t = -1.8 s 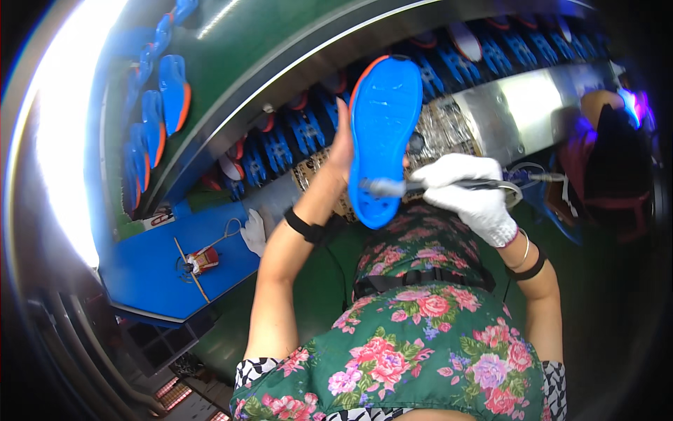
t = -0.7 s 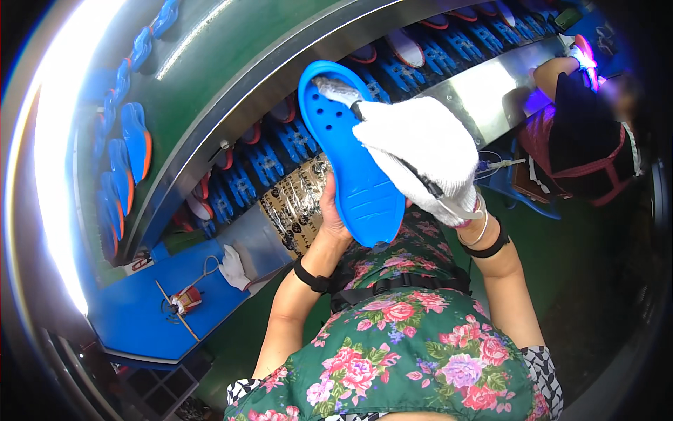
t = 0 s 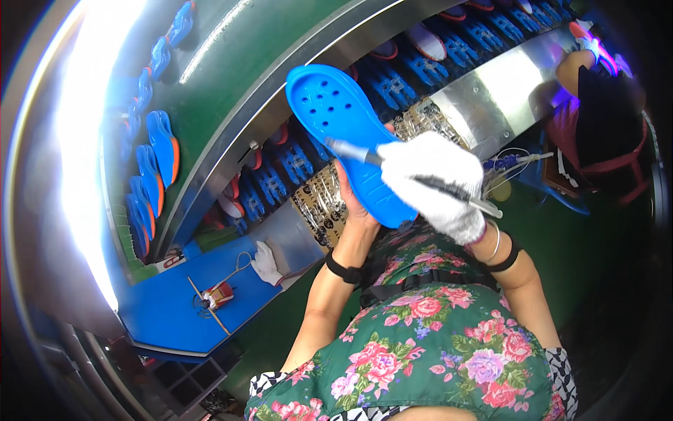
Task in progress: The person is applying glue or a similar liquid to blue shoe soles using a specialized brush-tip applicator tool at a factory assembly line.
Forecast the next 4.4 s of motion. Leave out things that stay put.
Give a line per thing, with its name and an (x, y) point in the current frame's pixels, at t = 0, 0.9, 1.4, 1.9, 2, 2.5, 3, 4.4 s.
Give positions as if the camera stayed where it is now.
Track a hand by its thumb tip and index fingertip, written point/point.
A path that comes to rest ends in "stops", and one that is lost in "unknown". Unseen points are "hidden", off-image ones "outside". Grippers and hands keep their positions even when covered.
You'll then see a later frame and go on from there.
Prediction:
brush-tip glue applicator: (397, 168) (407, 210) (405, 225) (405, 238) (411, 213) (398, 167) (409, 170) (457, 172)
blue shoe sole with orange edge: (352, 145) (332, 130) (351, 125) (371, 135) (370, 133) (331, 159) (170, 136) (170, 136)
left hand: (332, 159)/(374, 127) (295, 148)/(361, 109) (311, 141)/(383, 122) (328, 140)/(390, 127) (326, 141)/(387, 127) (290, 181)/(358, 152) (179, 171)/(205, 123) (318, 148)/(272, 121)
right hand: (396, 187)/(387, 169) (398, 225)/(390, 216) (402, 232)/(393, 227) (407, 243)/(396, 241) (403, 230)/(400, 225) (404, 168)/(399, 158) (408, 172)/(401, 161) (465, 173)/(453, 163)

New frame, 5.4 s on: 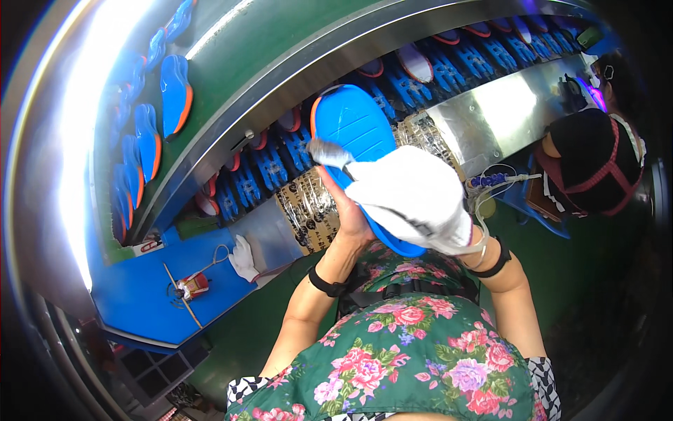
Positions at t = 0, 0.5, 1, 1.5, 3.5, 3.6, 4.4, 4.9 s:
brush-tip glue applicator: (373, 189) (391, 165) (398, 204) (402, 194) (437, 86) (427, 89) (413, 160) (428, 141)
blue shoe sole with orange edge: (363, 168) (354, 166) (345, 161) (336, 139) (290, 48) (330, 82) (387, 155) (369, 140)
left hand: (311, 178)/(356, 146) (303, 164)/(347, 137) (296, 157)/(355, 134) (280, 149)/(366, 141) (249, 65)/(295, 26) (265, 106)/(328, 68) (368, 167)/(402, 152) (351, 146)/(390, 122)
right hand: (384, 206)/(367, 191) (396, 194)/(376, 178) (397, 206)/(390, 199) (398, 204)/(391, 198) (463, 93)/(448, 77) (452, 98)/(437, 79) (425, 180)/(412, 157) (427, 152)/(426, 138)

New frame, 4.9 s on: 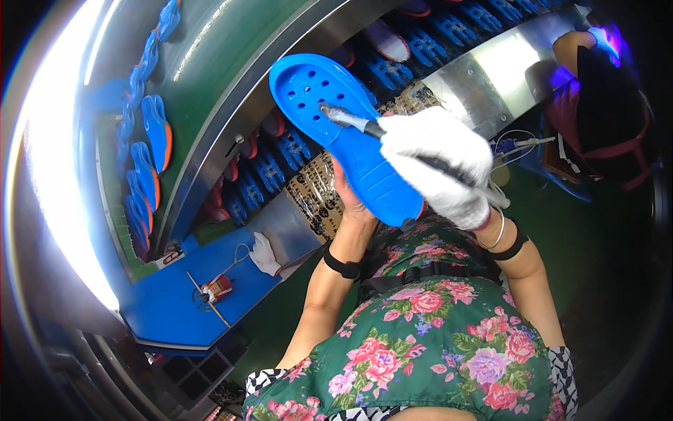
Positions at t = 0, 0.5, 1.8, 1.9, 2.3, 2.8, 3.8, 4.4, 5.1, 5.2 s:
brush-tip glue applicator: (397, 144) (390, 194) (398, 229) (396, 212) (397, 195) (397, 105) (427, 161) (468, 160) (452, 139) (449, 133)
blue shoe sole with orange edge: (347, 140) (322, 111) (345, 114) (350, 118) (347, 114) (353, 129) hidden hidden (160, 121) (160, 121)
blue shoe sole with orange edge: hidden hidden hidden hidden hidden hidden hidden outside (245, 30) (239, 70)
left hand: (325, 153)/(370, 113) (293, 140)/(356, 88) (293, 128)/(383, 111) (300, 132)/(383, 112) (299, 120)/(382, 107) (311, 136)/(373, 118) (298, 25)/(275, 12) outside (215, 76)/(216, 69) (237, 115)/(214, 93)
right hand: (399, 156)/(394, 143) (388, 197)/(383, 187) (400, 243)/(387, 238) (400, 226)/(387, 220) (386, 209)/(384, 203) (396, 112)/(389, 105) (426, 163)/(421, 154) (465, 163)/(463, 155) (452, 144)/(445, 134) (457, 136)/(450, 127)

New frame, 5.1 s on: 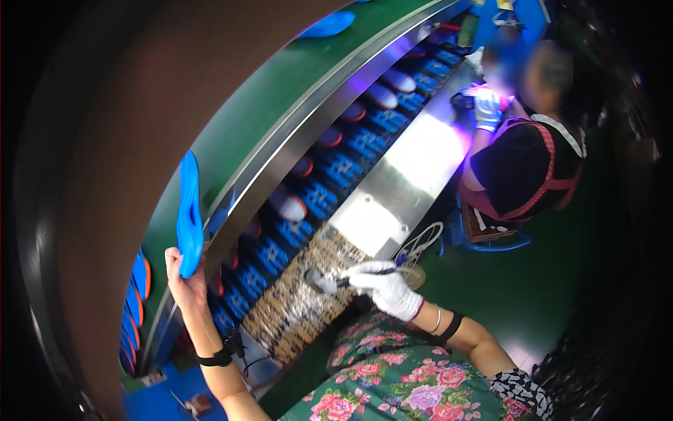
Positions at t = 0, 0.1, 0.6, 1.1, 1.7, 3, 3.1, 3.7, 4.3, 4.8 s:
brush-tip glue applicator: (355, 278) (349, 278) (293, 306) (277, 310) (268, 328) (293, 342) (294, 347) (301, 347) (305, 350) (309, 342)
blue shoe sole with orange edge: (190, 215) (193, 250) (269, 282) (279, 312) (283, 307) (252, 306) (251, 305) (245, 304) (258, 297) (278, 289)
left hand: (178, 257)/(177, 249) (201, 290)/(178, 264) (278, 310)/(273, 275) (240, 320)/(267, 286) (247, 320)/(277, 286) (224, 324)/(276, 303) (221, 323)/(265, 292) (215, 320)/(243, 283) (211, 295)/(267, 278) (233, 278)/(285, 270)
right hand: (355, 282)/(349, 276) (356, 279)/(349, 273) (307, 308)/(295, 296) (292, 324)/(280, 312) (281, 337)/(259, 333) (295, 347)/(283, 345) (298, 349)/(290, 348) (302, 352)/(294, 350) (308, 357)/(296, 356) (307, 353)/(300, 352)

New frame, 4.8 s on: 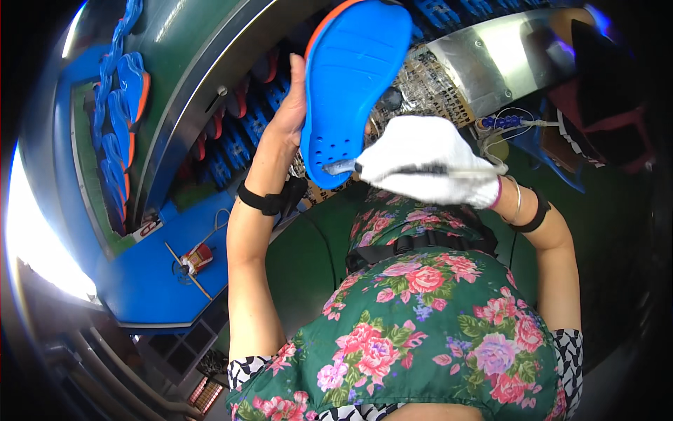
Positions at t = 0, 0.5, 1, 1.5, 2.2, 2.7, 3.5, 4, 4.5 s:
brush-tip glue applicator: (394, 168) (407, 35) (395, 50) (375, 77) (380, 100) (385, 155) (395, 170) (390, 195) (393, 168)
blue shoe sole with orange edge: (347, 89) (210, 15) (332, 88) (363, 97) (326, 89) (304, 75) (318, 67) (344, 75) (361, 70)
left hand: (283, 55)/(360, 70) (169, 45)/outside (288, 129)/(361, 71) (339, 120)/(380, 92) (302, 102)/(356, 65) (278, 98)/(355, 48) (276, 89)/(364, 56) (286, 76)/(383, 60) (305, 69)/(384, 66)
right hand: (383, 189)/(376, 183) (438, 35)/(420, 22) (405, 62)/(387, 38) (403, 110)/(381, 82) (389, 126)/(379, 105) (383, 163)/(369, 149) (391, 180)/(380, 172) (391, 201)/(383, 195) (394, 191)/(391, 186)

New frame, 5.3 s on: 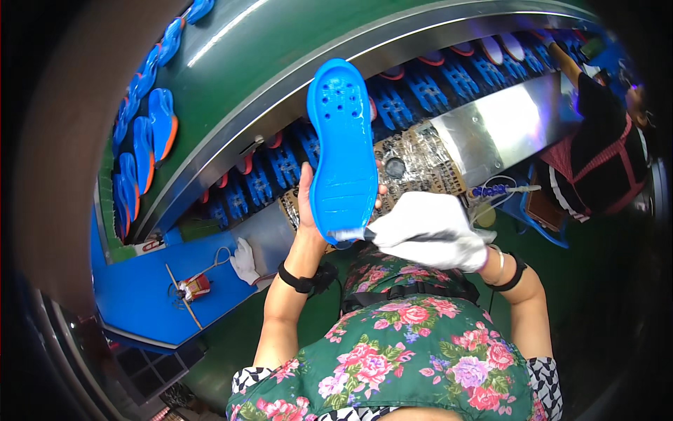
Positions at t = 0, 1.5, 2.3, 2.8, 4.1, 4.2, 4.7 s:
brush-tip glue applicator: (391, 236) (468, 179) (438, 187) (372, 211) (346, 240) (348, 238) (356, 212)
blue shoe sole with orange edge: (343, 153) (171, 110) stops
blue shoe sole with orange edge: hidden outside (275, 164) (353, 213) (329, 194) (328, 193) (323, 185)
left hand: (293, 161)/(363, 146) outside (279, 184)/(282, 159) (297, 210)/(363, 189) (284, 203)/(328, 168) (284, 203)/(327, 169) (269, 187)/(341, 159)
right hand: (392, 238)/(388, 229) (470, 182)/(468, 173) (451, 186)/(446, 175) (380, 220)/(375, 195) (357, 247)/(339, 235) (359, 250)/(340, 239) (363, 228)/(352, 218)

